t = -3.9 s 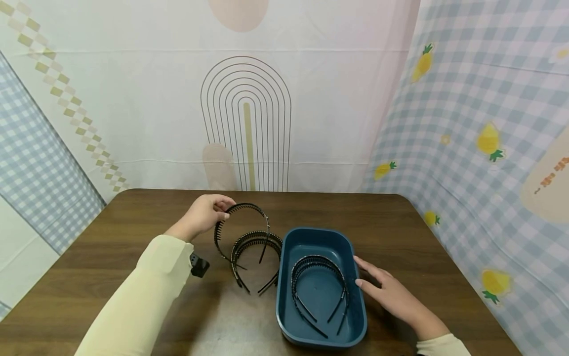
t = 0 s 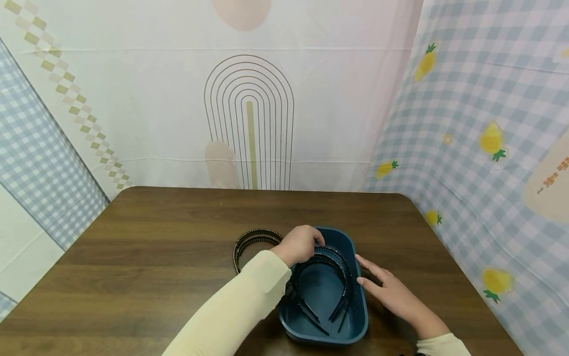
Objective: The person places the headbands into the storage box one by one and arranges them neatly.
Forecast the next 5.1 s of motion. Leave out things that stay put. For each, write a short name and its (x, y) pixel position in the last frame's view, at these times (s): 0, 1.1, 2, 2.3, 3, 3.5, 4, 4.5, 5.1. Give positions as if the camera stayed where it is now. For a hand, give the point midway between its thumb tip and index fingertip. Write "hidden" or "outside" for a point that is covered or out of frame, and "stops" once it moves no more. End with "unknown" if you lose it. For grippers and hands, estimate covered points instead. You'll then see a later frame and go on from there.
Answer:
left hand: (317, 247) (307, 237) (283, 231) (276, 231) (264, 233) (261, 235) stops

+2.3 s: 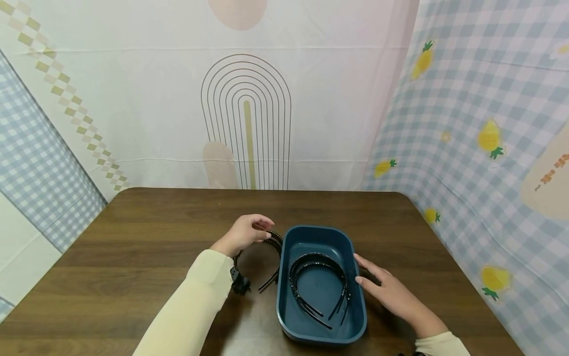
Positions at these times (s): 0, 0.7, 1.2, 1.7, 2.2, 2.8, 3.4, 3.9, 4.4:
black toothed headband: (260, 259) (260, 259) (258, 258) (258, 257) (257, 258) (257, 259) (256, 257) (255, 247) (255, 242)
left hand: (274, 231) (262, 232) (259, 235) (258, 237) (258, 236) (257, 238) (254, 234) (252, 226) (251, 219)

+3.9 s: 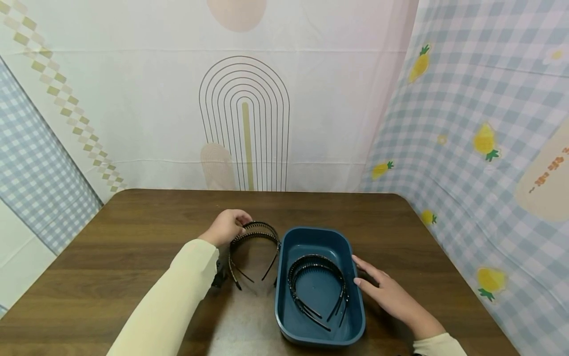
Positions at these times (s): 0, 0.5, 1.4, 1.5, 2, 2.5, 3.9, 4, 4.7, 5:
black toothed headband: (254, 249) (255, 244) (274, 239) (277, 240) (292, 245) (305, 252) (320, 273) (320, 275) (319, 283) (318, 284)
left hand: (250, 228) (249, 220) (266, 215) (269, 216) (282, 221) (294, 225) (312, 244) (312, 246) (313, 255) (313, 257)

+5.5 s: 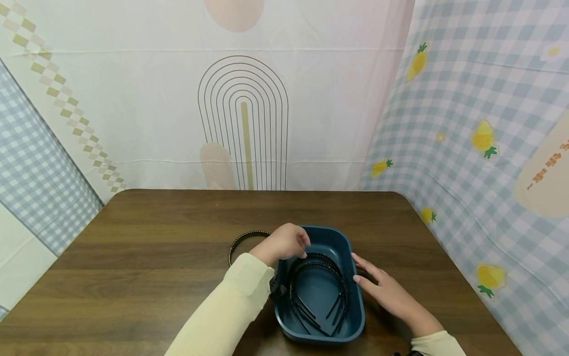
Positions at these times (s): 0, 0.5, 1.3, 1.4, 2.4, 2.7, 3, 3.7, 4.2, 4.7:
left hand: (309, 251) (301, 241) (278, 228) (273, 228) (251, 229) (249, 230) (249, 230) (248, 235) stops

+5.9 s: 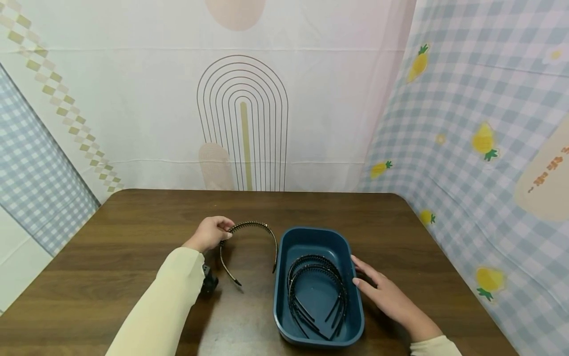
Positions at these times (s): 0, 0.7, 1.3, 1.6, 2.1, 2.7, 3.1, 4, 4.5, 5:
gold and black wavy headband: (248, 251) (242, 241) (241, 231) (249, 231) (259, 233) (277, 238) (292, 244) (318, 263) (318, 272) hidden
left hand: (235, 231) (227, 225) (222, 215) (228, 214) (238, 215) (256, 218) (270, 223) (298, 235) (301, 241) unknown

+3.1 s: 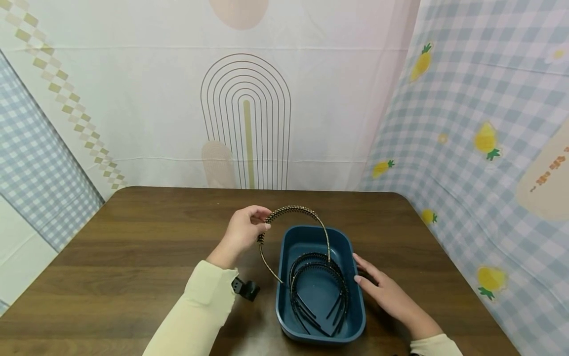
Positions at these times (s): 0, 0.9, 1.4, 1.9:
gold and black wavy headband: (294, 241) (320, 261) (320, 269) hidden
left hand: (272, 221) (300, 233) (303, 239) unknown

